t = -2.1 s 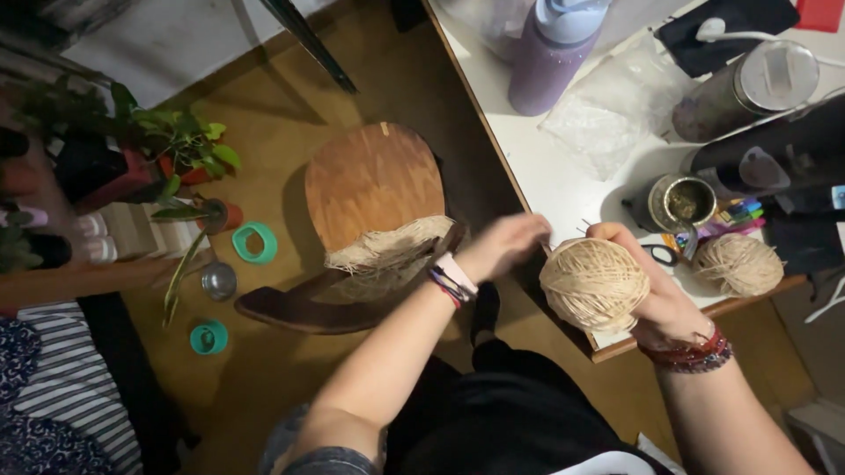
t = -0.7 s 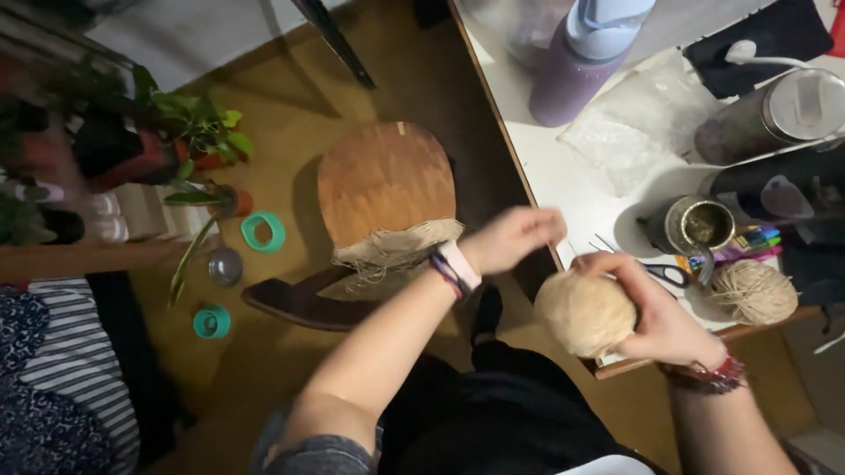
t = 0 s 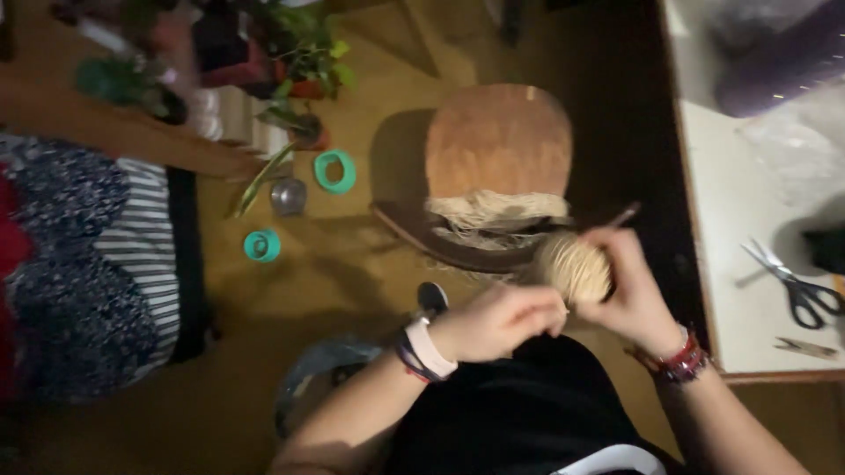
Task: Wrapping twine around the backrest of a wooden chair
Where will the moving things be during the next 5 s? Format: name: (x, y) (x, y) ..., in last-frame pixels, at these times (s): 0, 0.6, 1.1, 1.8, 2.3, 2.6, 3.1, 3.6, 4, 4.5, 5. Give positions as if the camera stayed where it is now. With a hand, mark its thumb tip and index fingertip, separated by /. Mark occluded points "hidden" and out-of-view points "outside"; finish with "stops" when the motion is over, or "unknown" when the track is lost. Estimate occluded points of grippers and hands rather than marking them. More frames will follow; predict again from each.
beige twine ball: (572, 269) (398, 249) (404, 173) (487, 217) (628, 232) (723, 212) (733, 237) (732, 279) (690, 263) (564, 281) (449, 286)
left hand: (551, 315)/(570, 315) (376, 250)/(388, 250) (377, 208)/(381, 212) (479, 160)/(479, 174) (633, 165)/(640, 167) (705, 204)/(721, 211) (733, 220)/(742, 235) (721, 271)/(729, 266) (679, 318)/(700, 321) (552, 295)/(556, 304) (417, 289)/(423, 299)
right hand: (566, 305)/(586, 237) (415, 274)/(402, 219) (408, 190)/(422, 137) (498, 244)/(512, 177) (632, 264)/(645, 188) (695, 228)/(752, 167) (703, 253)/(747, 215) (714, 302)/(754, 253) (687, 292)/(714, 227) (547, 308)/(570, 245) (437, 313)/(437, 257)

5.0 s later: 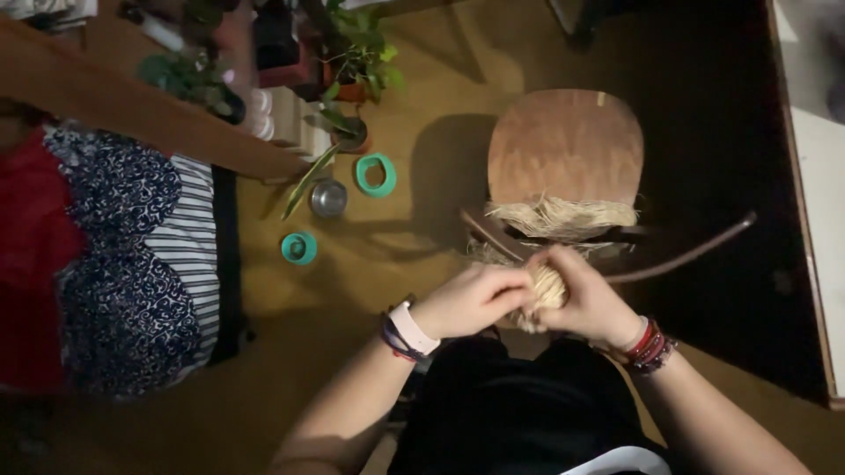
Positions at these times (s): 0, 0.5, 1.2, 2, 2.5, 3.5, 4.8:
beige twine ball: (543, 290) (483, 212) (534, 141) (656, 228) (784, 162) (816, 283) (551, 244)
left hand: (527, 294)/(532, 304) (460, 257)/(454, 269) (497, 171)/(504, 170) (663, 179)/(666, 185) (727, 186)/(716, 195) (800, 230)/(799, 233) (523, 291)/(536, 291)
right hand: (530, 319)/(529, 260) (482, 236)/(491, 183) (543, 150)/(559, 112) (668, 230)/(639, 205) (759, 186)/(830, 138) (844, 314)/(811, 243) (545, 263)/(562, 208)

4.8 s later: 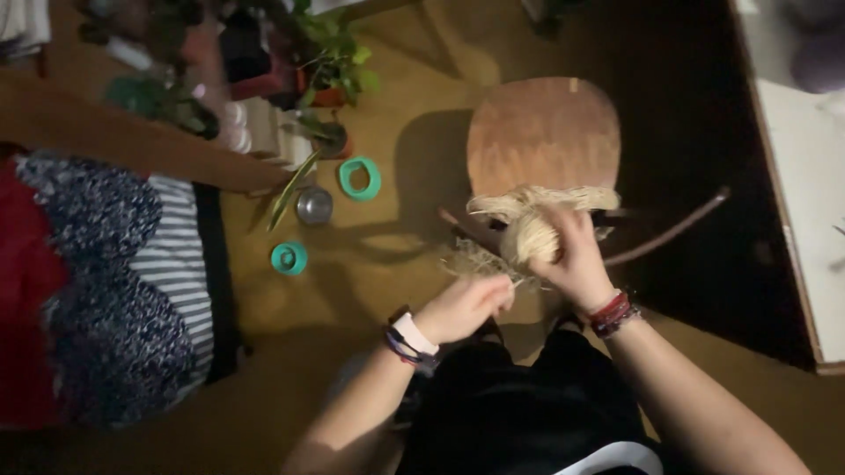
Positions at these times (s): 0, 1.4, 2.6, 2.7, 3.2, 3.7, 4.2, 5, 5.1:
beige twine ball: (532, 241) (546, 285) (512, 247) (496, 243) (454, 206) (455, 222) (546, 207) (810, 205) (773, 241)
left hand: (506, 291)/(520, 290) (470, 264)/(480, 258) (481, 294)/(483, 299) (471, 298)/(473, 306) (428, 223)/(439, 227) (410, 149)/(416, 160) (527, 175)/(534, 184) (771, 215)/(789, 206) (774, 186)/(784, 183)
right hand: (528, 261)/(540, 205) (575, 287)/(524, 255) (534, 262)/(515, 206) (500, 263)/(505, 209) (452, 235)/(453, 184) (457, 229)/(438, 196) (552, 221)/(559, 165) (780, 220)/outside (782, 269)/(801, 197)

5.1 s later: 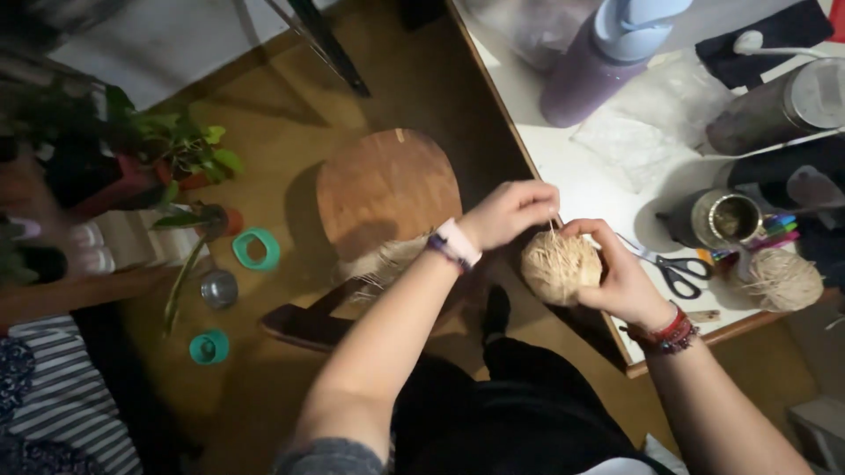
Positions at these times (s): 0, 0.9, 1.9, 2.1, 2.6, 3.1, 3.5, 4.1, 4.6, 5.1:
beige twine ball: (560, 267) (542, 312) (385, 359) (354, 412) (266, 301) (317, 280) (379, 216) (419, 289) (404, 289) (352, 282)
left hand: (557, 209)/(567, 202) (547, 368)/(561, 362) (355, 412)/(350, 414) (333, 373)/(336, 377) (284, 295)/(287, 285) (303, 261)/(312, 264) (353, 270)/(367, 258) (395, 250)/(403, 253) (368, 260)/(379, 250) (321, 255)/(323, 260)
right hand: (571, 292)/(571, 221) (537, 353)/(555, 280) (380, 386)/(380, 329) (367, 419)/(335, 378) (282, 314)/(253, 267) (306, 299)/(306, 266) (375, 240)/(380, 186) (437, 302)/(402, 256) (427, 303)/(380, 262) (357, 292)/(336, 259)

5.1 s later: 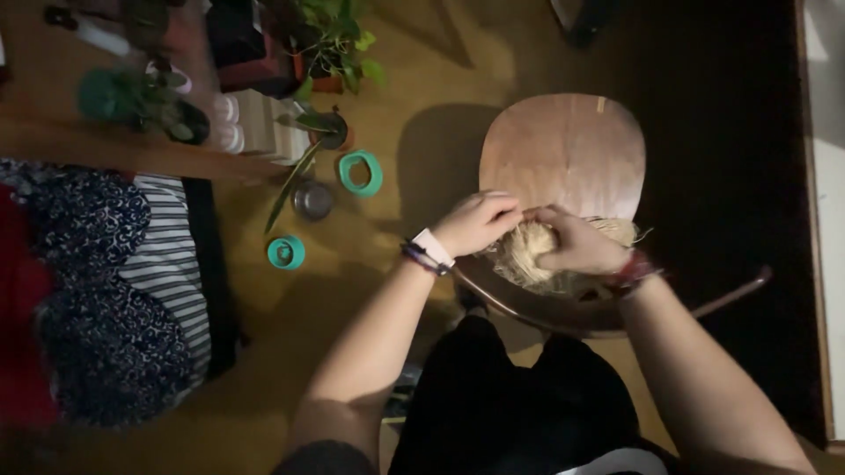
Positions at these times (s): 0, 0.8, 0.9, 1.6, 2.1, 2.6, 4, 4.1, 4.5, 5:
beige twine ball: (531, 252) (607, 201) (615, 199) (680, 180) (683, 229) (809, 281) (839, 301) outside (750, 373) (598, 387)
left hand: (521, 215)/(516, 220) (502, 266)/(499, 261) (490, 239)/(493, 242) (531, 250)/(526, 254) (632, 279)/(621, 291) (683, 248)/(743, 180) (785, 236)/(788, 237) (796, 285)/(798, 299) (739, 321)/(737, 323) (577, 333)/(581, 338)
right hand: (535, 265)/(519, 222) (604, 213)/(628, 166) (617, 213)/(632, 169) (669, 197)/(716, 147) (663, 247)/(718, 200) (801, 312)/(838, 226) outside/(826, 253) outside (779, 395)/(735, 324) (620, 407)/(585, 350)

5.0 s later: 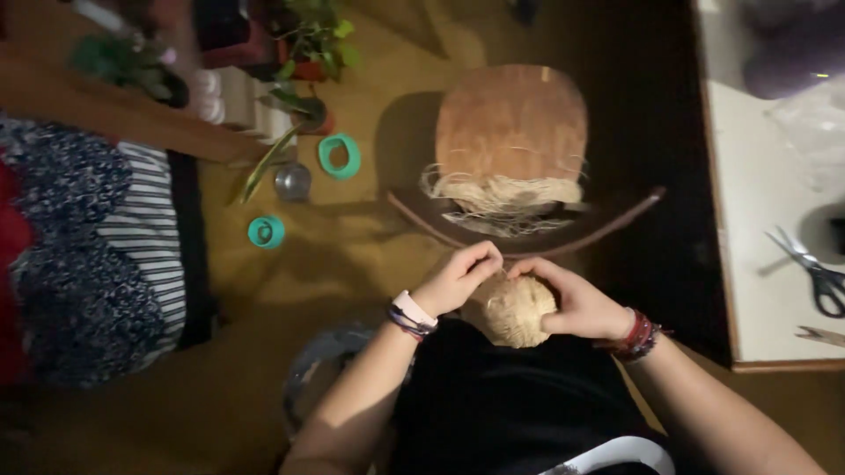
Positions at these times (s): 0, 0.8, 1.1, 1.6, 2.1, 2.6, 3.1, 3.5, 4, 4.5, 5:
beige twine ball: (518, 310) (413, 206) (480, 118) (628, 160) (789, 184) (781, 242) (663, 267) (482, 316) (408, 227) (416, 163) (561, 131)
left hand: (501, 261)/(505, 267) (382, 204)/(388, 208) (431, 157)/(437, 163) (572, 184)/(583, 186) (705, 198)/(701, 207) (700, 277)/(705, 268) (615, 309)/(609, 317) (490, 273)/(493, 277) (382, 232)/(374, 245) (393, 166)/(399, 160) (512, 174)/(517, 174)
right hand: (537, 327)/(507, 276) (416, 223)/(405, 178) (481, 127)/(501, 87) (631, 181)/(672, 140) (785, 207)/(842, 186) (785, 271)/(828, 211) (668, 290)/(695, 239) (491, 324)/(476, 277) (393, 255)/(401, 207) (407, 158)/(408, 133) (574, 150)/(600, 89)

